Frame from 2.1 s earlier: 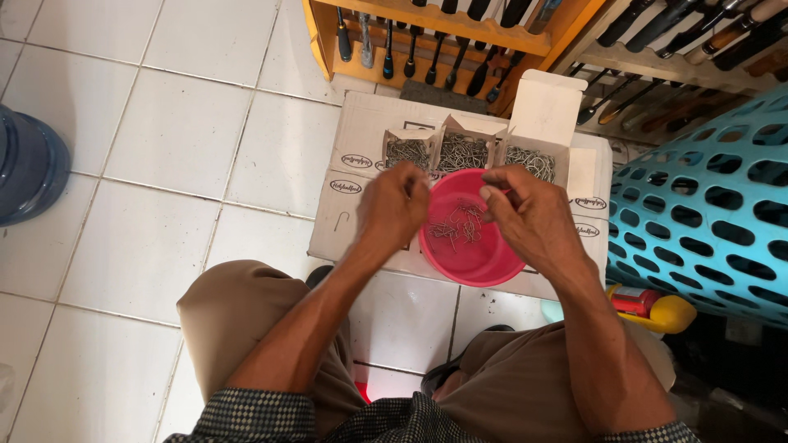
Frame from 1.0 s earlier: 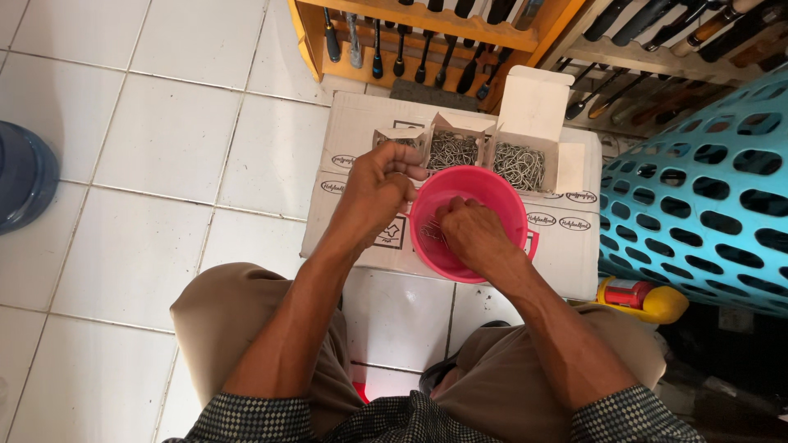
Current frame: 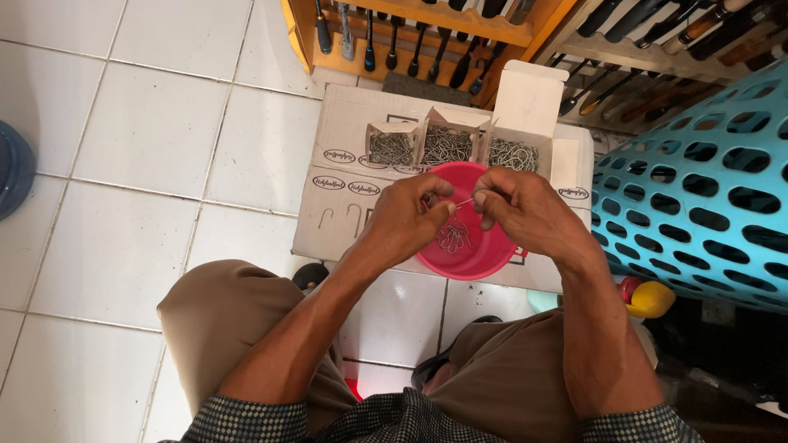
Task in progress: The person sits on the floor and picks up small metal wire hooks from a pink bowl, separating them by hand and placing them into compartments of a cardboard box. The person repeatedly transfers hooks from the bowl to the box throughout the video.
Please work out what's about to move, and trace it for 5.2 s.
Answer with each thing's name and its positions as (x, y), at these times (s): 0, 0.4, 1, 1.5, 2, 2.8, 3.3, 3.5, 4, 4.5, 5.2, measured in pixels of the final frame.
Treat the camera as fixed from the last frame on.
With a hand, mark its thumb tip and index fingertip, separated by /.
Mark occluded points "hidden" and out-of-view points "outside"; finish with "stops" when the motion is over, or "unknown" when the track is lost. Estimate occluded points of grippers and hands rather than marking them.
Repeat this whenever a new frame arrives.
small metal wire hook: (463, 203) (466, 207) (473, 198) (459, 199) (449, 201) (436, 205) (442, 222) (445, 217) hidden hidden hidden
left hand: (448, 205)/(455, 191) (450, 209)/(459, 208) (456, 214)/(464, 210) (448, 209)/(458, 212) (445, 209)/(455, 215) (441, 165)/(457, 187) (453, 166)/(475, 206) (453, 168)/(474, 207) (407, 174)/(414, 168) (392, 150)/(397, 149) (410, 194)/(407, 206)
right hand: (478, 195)/(472, 202) (482, 185)/(474, 193) (491, 179)/(484, 193) (481, 185)/(480, 190) (471, 191)/(474, 192) (477, 212)/(462, 210) (458, 223)/(458, 230) (459, 225)/(458, 231) (481, 186)/(471, 169) (482, 198)/(477, 192) (438, 229)/(436, 234)

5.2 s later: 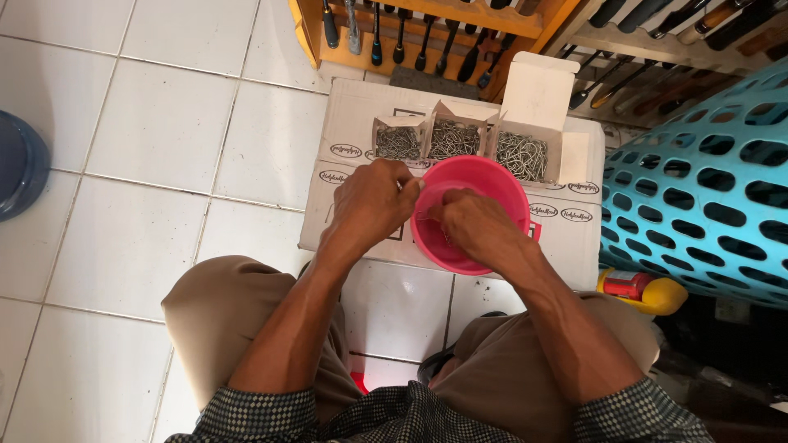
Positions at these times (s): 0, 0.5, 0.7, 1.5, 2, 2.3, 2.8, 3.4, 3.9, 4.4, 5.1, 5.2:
small metal wire hook: hidden hidden hidden (460, 180) (453, 182) (425, 183) (436, 189) hidden hidden hidden hidden hidden
left hand: (416, 185)/(414, 198) (412, 189)/(410, 197) (414, 187)/(409, 195) (453, 197)/(453, 203) (450, 178)/(456, 182) (423, 150)/(447, 157) (425, 157)/(450, 160) (394, 148)/(398, 150) (395, 138)/(398, 137) (398, 145)/(405, 147) (418, 169)/(419, 179) (418, 169)/(421, 177)
right hand: (445, 221)/(443, 227) (449, 212)/(451, 212) (451, 210)/(454, 214) (474, 175)/(463, 166) (461, 195)/(456, 193) (452, 203)/(452, 198) (444, 200)/(450, 201) (471, 176)/(471, 173) (493, 171)/(491, 173) (470, 203)/(463, 201) (450, 211)/(452, 221) (448, 211)/(451, 216)

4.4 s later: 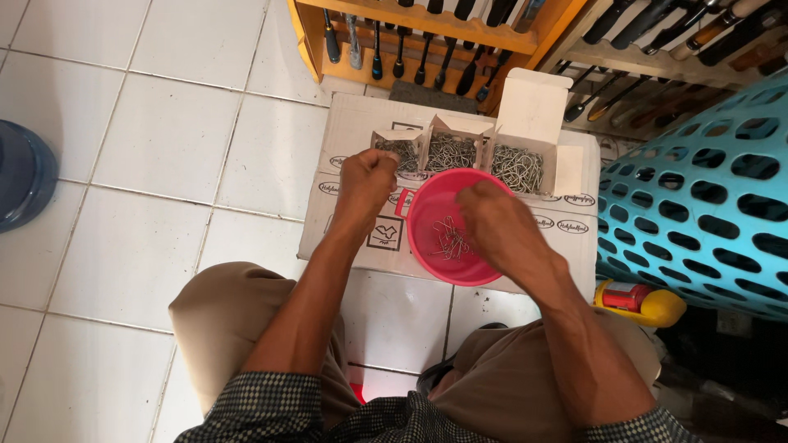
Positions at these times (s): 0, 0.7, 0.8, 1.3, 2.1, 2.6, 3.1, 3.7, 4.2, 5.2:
small metal wire hook: hidden hidden hidden (471, 218) (440, 194) (422, 195) (434, 204) (458, 183) (451, 183) hidden
left hand: (394, 158)/(401, 159) (413, 182)/(414, 191) (413, 181)/(416, 189) (443, 196)/(457, 186) (440, 199)/(435, 199) (418, 149)/(443, 166) (406, 152)/(445, 168) (455, 190)/(459, 190) (451, 192)/(453, 195) (404, 163)/(408, 168)
right hand: (464, 215)/(458, 212) (446, 222)/(448, 231) (445, 221)/(448, 227) (466, 202)/(458, 202) (479, 199)/(466, 192) (460, 194)/(457, 191) (440, 201)/(439, 199) (458, 178)/(460, 174) (452, 178)/(452, 173) (501, 166)/(497, 153)

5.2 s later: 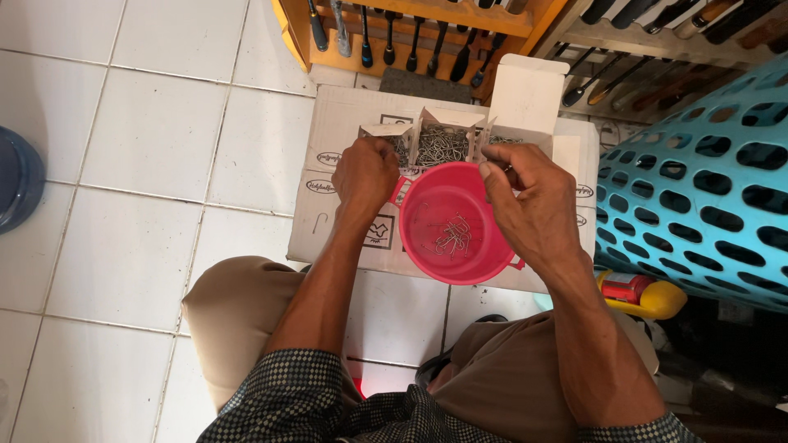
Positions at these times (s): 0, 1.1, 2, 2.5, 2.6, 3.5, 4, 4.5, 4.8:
left hand: (392, 157)/(397, 162) (408, 194)/(398, 206) (404, 192)/(404, 189) (427, 220)/(430, 217) (425, 218)/(426, 216) (387, 159)/(385, 155) (396, 169)/(395, 184) (408, 195)/(410, 193) (407, 181)/(401, 174)
right hand: (488, 162)/(484, 148) (427, 217)/(431, 214) (446, 206)/(435, 193) (432, 201)/(429, 199) (429, 209)/(427, 205) (476, 194)/(473, 189) (459, 226)/(451, 224) (447, 225)/(452, 232) (452, 221)/(455, 223)

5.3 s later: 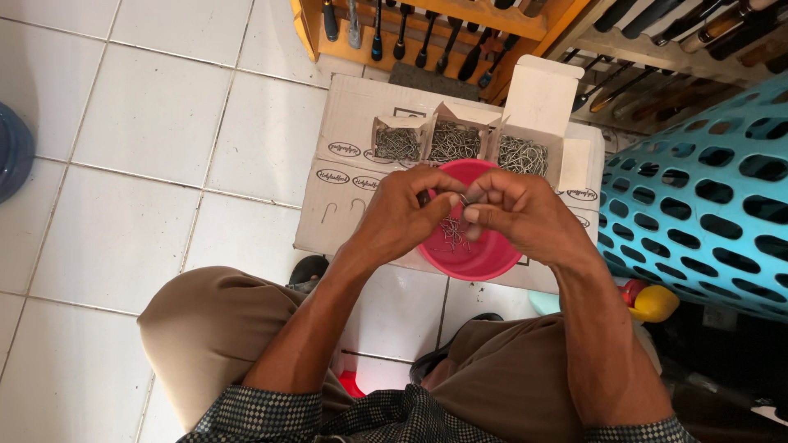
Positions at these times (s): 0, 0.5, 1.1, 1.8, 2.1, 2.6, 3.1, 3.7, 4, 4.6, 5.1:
small metal wire hook: (465, 199) (452, 196) (446, 183) hidden hidden hidden hidden hidden hidden hidden hidden
small metal wire hook: hidden hidden hidden hidden hidden hidden hidden hidden hidden (456, 220) (445, 202)
left hand: (455, 196)/(465, 190) (453, 189)/(456, 191) (438, 189)/(445, 189) (399, 148)/(403, 155) (404, 145)/(400, 151) (402, 144)/(412, 146) (403, 146)/(425, 140) (394, 174)/(411, 163) (394, 195)/(412, 175) (446, 216)/(451, 217) (436, 203)/(446, 198)
right hand: (467, 216)/(461, 202) (454, 205)/(450, 206) (467, 183)/(457, 186) (498, 171)/(487, 167) (505, 168)/(495, 166) (502, 167)/(494, 164) (494, 175)/(491, 168) (458, 220)/(459, 223) (456, 228)/(457, 233) (470, 222)/(466, 232) (461, 206)/(452, 203)

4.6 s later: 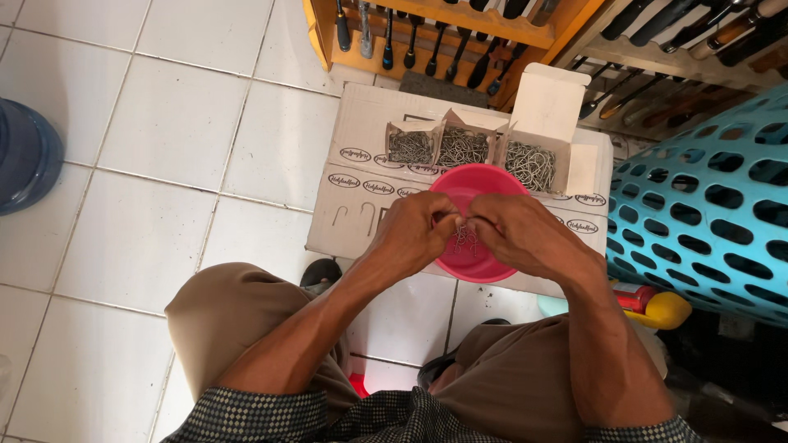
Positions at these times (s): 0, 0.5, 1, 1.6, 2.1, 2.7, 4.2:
small metal wire hook: (464, 221) (453, 204) hidden hidden hidden hidden hidden
left hand: (454, 218)/(460, 219) (445, 205)/(454, 200) (400, 160)/(403, 164) (425, 153)/(416, 151) (418, 154)/(414, 156) (426, 205)/(440, 199) (456, 214)/(458, 218)
right hand: (478, 223)/(474, 233) (468, 208)/(460, 204) (448, 234)/(449, 229) (450, 233)/(450, 230) (451, 229)/(452, 229) (479, 214)/(469, 218) (462, 200)/(457, 195)

